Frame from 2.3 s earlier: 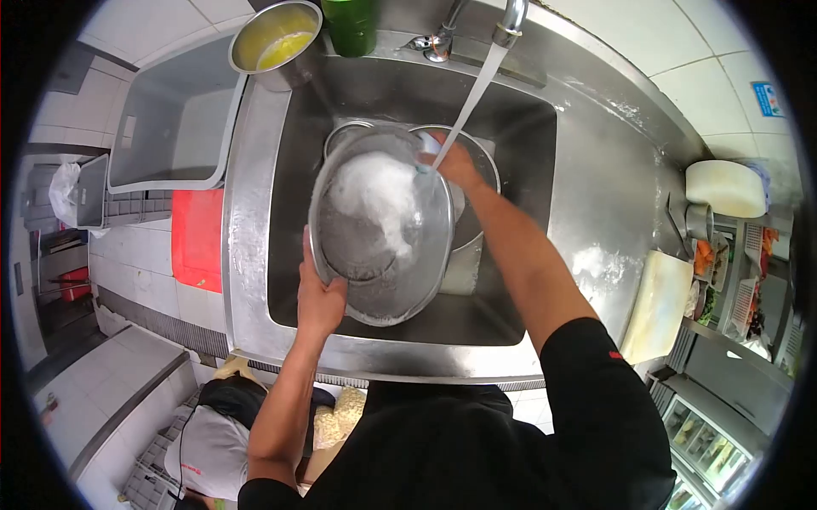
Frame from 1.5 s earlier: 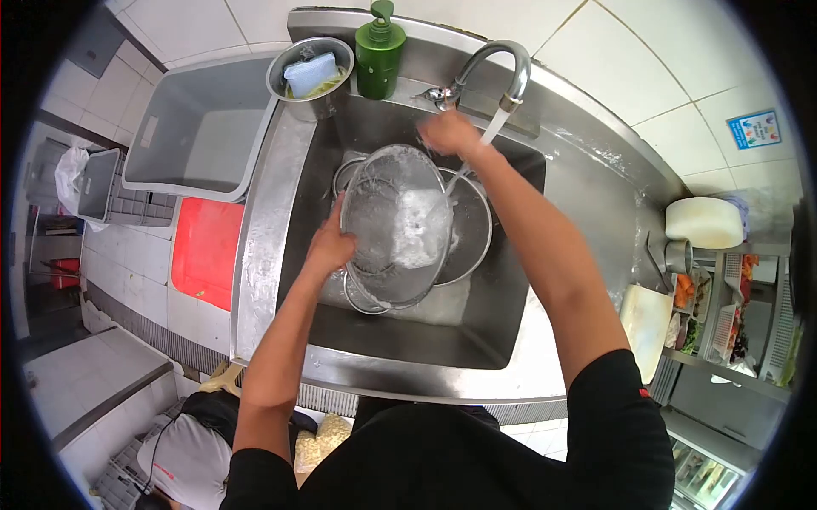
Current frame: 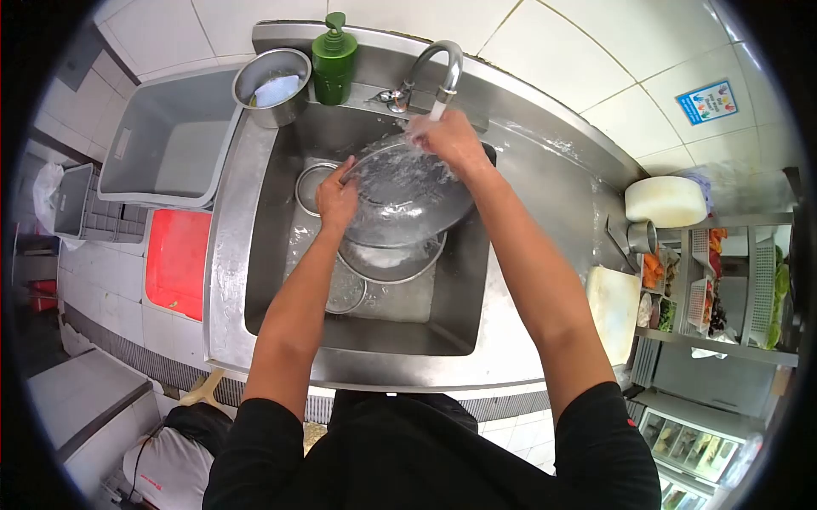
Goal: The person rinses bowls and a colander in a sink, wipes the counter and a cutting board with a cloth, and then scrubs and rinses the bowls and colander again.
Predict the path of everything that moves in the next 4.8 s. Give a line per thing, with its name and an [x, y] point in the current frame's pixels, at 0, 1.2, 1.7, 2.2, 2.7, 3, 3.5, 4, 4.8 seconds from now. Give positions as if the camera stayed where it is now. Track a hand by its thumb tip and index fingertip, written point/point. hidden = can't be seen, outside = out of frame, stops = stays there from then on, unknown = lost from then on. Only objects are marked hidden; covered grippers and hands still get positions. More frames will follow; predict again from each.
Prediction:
large steel basin: [402, 194] [351, 207] [387, 211] [362, 221] [364, 215] [354, 206] [395, 202] [373, 187] [376, 208]
left hand: [358, 179]/[353, 164] [291, 184]/[288, 162] [360, 157]/[368, 143] [294, 268]/[293, 248] [297, 256]/[297, 235] [288, 218]/[287, 193] [386, 163]/[387, 155] [304, 162]/[302, 157] [348, 253]/[347, 255]
right hand: [410, 117]/[414, 138] [388, 143]/[393, 146] [402, 119]/[400, 130] [392, 139]/[396, 151] [371, 137]/[381, 139] [380, 152]/[393, 156] [378, 121]/[366, 131] [401, 138]/[406, 121] [459, 185]/[430, 161]

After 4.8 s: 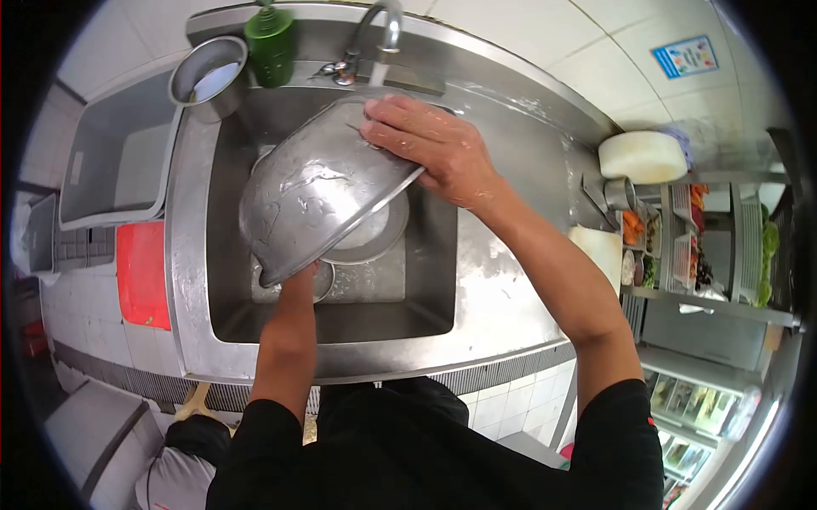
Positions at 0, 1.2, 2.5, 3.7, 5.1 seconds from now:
large steel basin: [329, 189] [545, 188] stops
perforated steel colander: [377, 229] [402, 168] [308, 214] [316, 216] [340, 179]
blue sponge: [214, 82] [214, 82] [184, 67] [263, 116] [211, 88]
left hand: [312, 239]/[312, 240] [363, 118]/[366, 114] [295, 265]/[286, 250] [300, 254]/[285, 231] [315, 152]/[315, 131]
right hand: [409, 152]/[369, 129] [473, 265]/[461, 272] [185, 61]/[184, 38] [260, 117]/[271, 101] [318, 118]/[316, 128]

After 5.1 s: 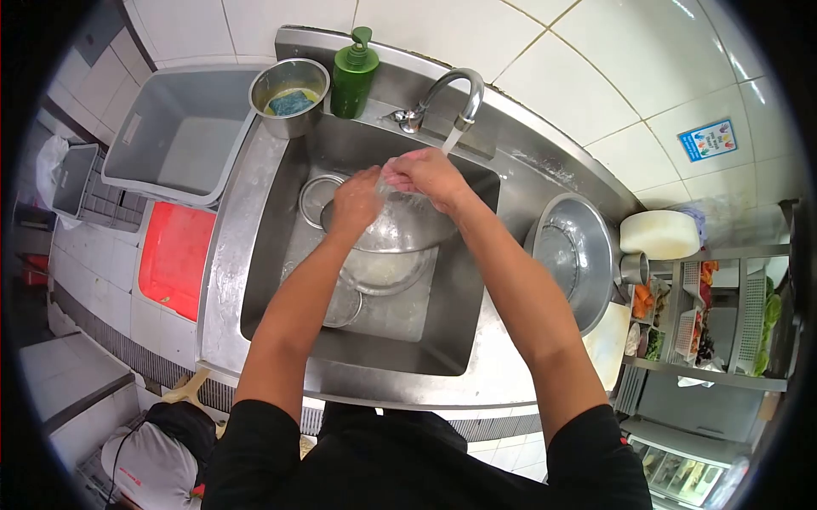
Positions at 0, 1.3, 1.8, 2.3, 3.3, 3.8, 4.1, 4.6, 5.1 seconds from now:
perforated steel colander: [398, 219] [390, 220] [390, 199] [369, 218] [582, 278] [581, 267] stops
medium steel bowl: [383, 270] [383, 270] [383, 270] [383, 270] [438, 231] [399, 230] [410, 251] [431, 242] [415, 210]
left hand: [376, 189]/[379, 170] [349, 263]/[353, 258] [333, 168]/[341, 149] [341, 253]/[345, 257] [432, 198]/[434, 193] [350, 214]/[343, 205] [360, 262]/[360, 246] [377, 239]/[382, 225] [382, 188]/[389, 174]
right hand: [393, 162]/[388, 170] [421, 143]/[416, 151] [439, 173]/[438, 158] [443, 199]/[409, 185] [593, 328]/[590, 327] [474, 217]/[461, 223] [398, 155]/[393, 165] [377, 164]/[373, 174] [399, 141]/[392, 166]

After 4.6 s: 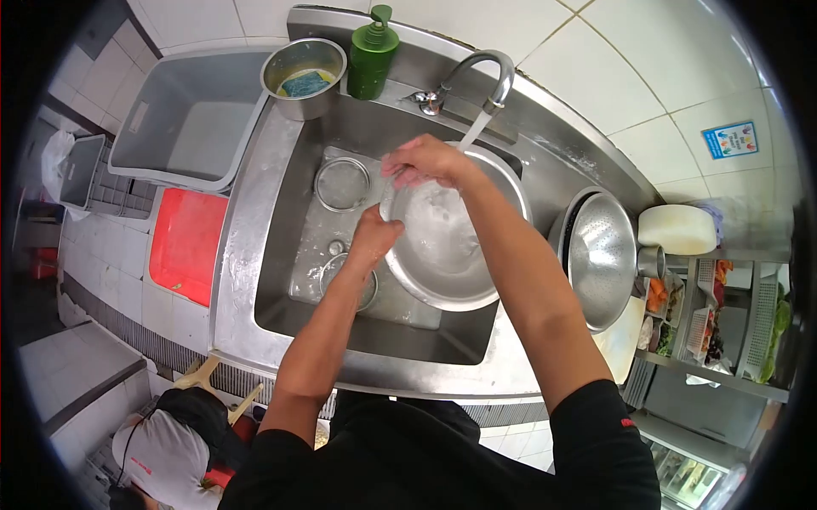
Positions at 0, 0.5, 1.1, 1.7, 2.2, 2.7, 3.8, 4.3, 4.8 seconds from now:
large steel basin: [562, 242] [562, 242] [562, 242] [562, 242] [562, 242] [562, 242] [562, 242] [584, 324] [561, 281]
perforated steel colander: [601, 259] [601, 259] [601, 259] [601, 259] [601, 259] [601, 259] [601, 259] [613, 322] [554, 299]
medium steel bowl: [453, 229] [438, 196] [409, 162] [422, 245] [429, 213] [388, 199] [631, 261] [628, 286] [589, 333]
left hand: [397, 225]/[402, 210] [402, 172]/[409, 157] [346, 166]/[345, 153] [365, 256]/[365, 247] [412, 186]/[413, 172] [336, 235]/[336, 227] [454, 171]/[455, 172] [570, 265]/[542, 245] [530, 255]/[514, 231]
right hand: [398, 147]/[394, 158] [424, 124]/[416, 150] [436, 139]/[438, 137] [403, 148]/[403, 168] [405, 152]/[394, 157] [422, 152]/[423, 132] [651, 309]/[652, 304] [615, 351]/[599, 363] [480, 494]/[477, 496]

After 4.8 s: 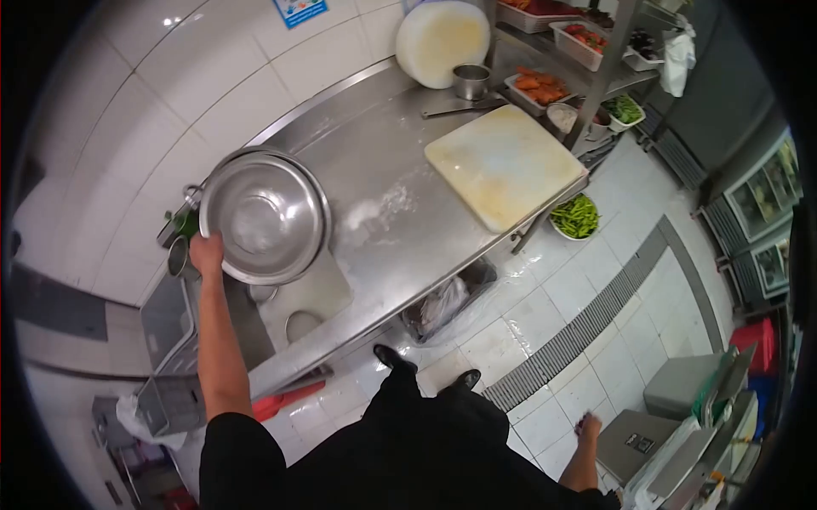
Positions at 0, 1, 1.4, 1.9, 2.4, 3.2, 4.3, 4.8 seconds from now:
large steel basin: [313, 204] [323, 234] [621, 139] [621, 188] [591, 168] hidden hidden hidden
perforated steel colander: [317, 217] [320, 231] [630, 141] [633, 184] hidden hidden hidden hidden
medium steel bowl: [262, 219] [270, 238] [564, 152] [648, 221] [592, 166] hidden hidden hidden
left hand: [214, 236]/[210, 235] [258, 297]/[257, 293] [525, 170]/[519, 170] [630, 217]/[623, 223] [556, 264]/[554, 274] [567, 254]/[560, 258] [473, 254]/[450, 239] unknown
right hand: [587, 412]/[585, 417] [609, 367]/[605, 371] [656, 247]/[641, 249] [650, 255]/[649, 257] [604, 182]/[603, 183] [584, 197]/[583, 201] [496, 25]/[495, 28] [486, 40]/[490, 44]

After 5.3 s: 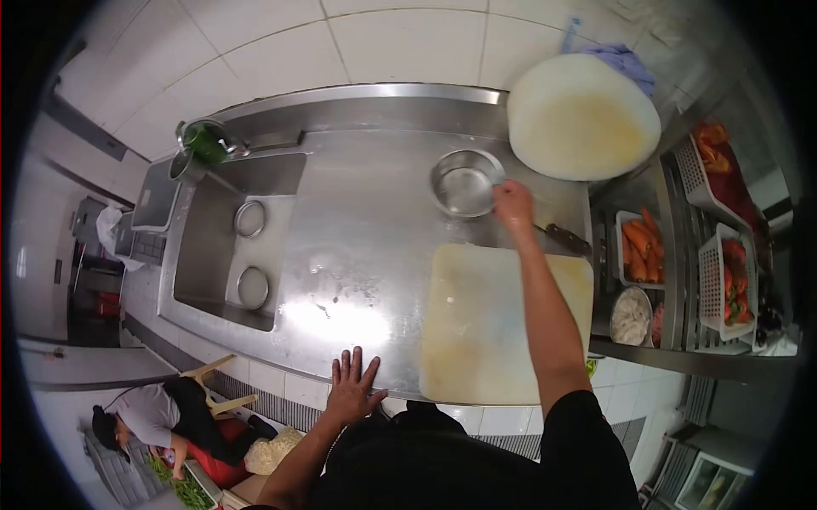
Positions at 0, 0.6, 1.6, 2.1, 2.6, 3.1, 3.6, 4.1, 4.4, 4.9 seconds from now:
small steel cup: [466, 182] [547, 282] stops
lavender cloth: [623, 61] [623, 61] [576, 71] [437, 169] [432, 154] [261, 147] [454, 141] [303, 132] [330, 153] [348, 172]
long gray sharpening stone: [274, 142] [274, 142] [274, 142] [274, 142] [276, 144] [240, 225] [207, 268] [203, 177] [264, 140] [277, 141]
left hand: [387, 394]/[375, 359] [387, 393]/[377, 360] [382, 395]/[374, 361] [261, 217]/[258, 199] [266, 157]/[268, 137] [239, 226]/[242, 231] [204, 271]/[207, 273] [198, 191]/[203, 187] [253, 154]/[252, 138] [273, 150]/[274, 139]
right hand: [496, 187]/[499, 196] [577, 282]/[580, 291] outside [404, 176]/[427, 160] [401, 147]/[431, 142] [249, 155]/[251, 147] [455, 122]/[457, 119] [287, 121]/[294, 122] [333, 121]/[337, 114] [326, 173]/[333, 170]

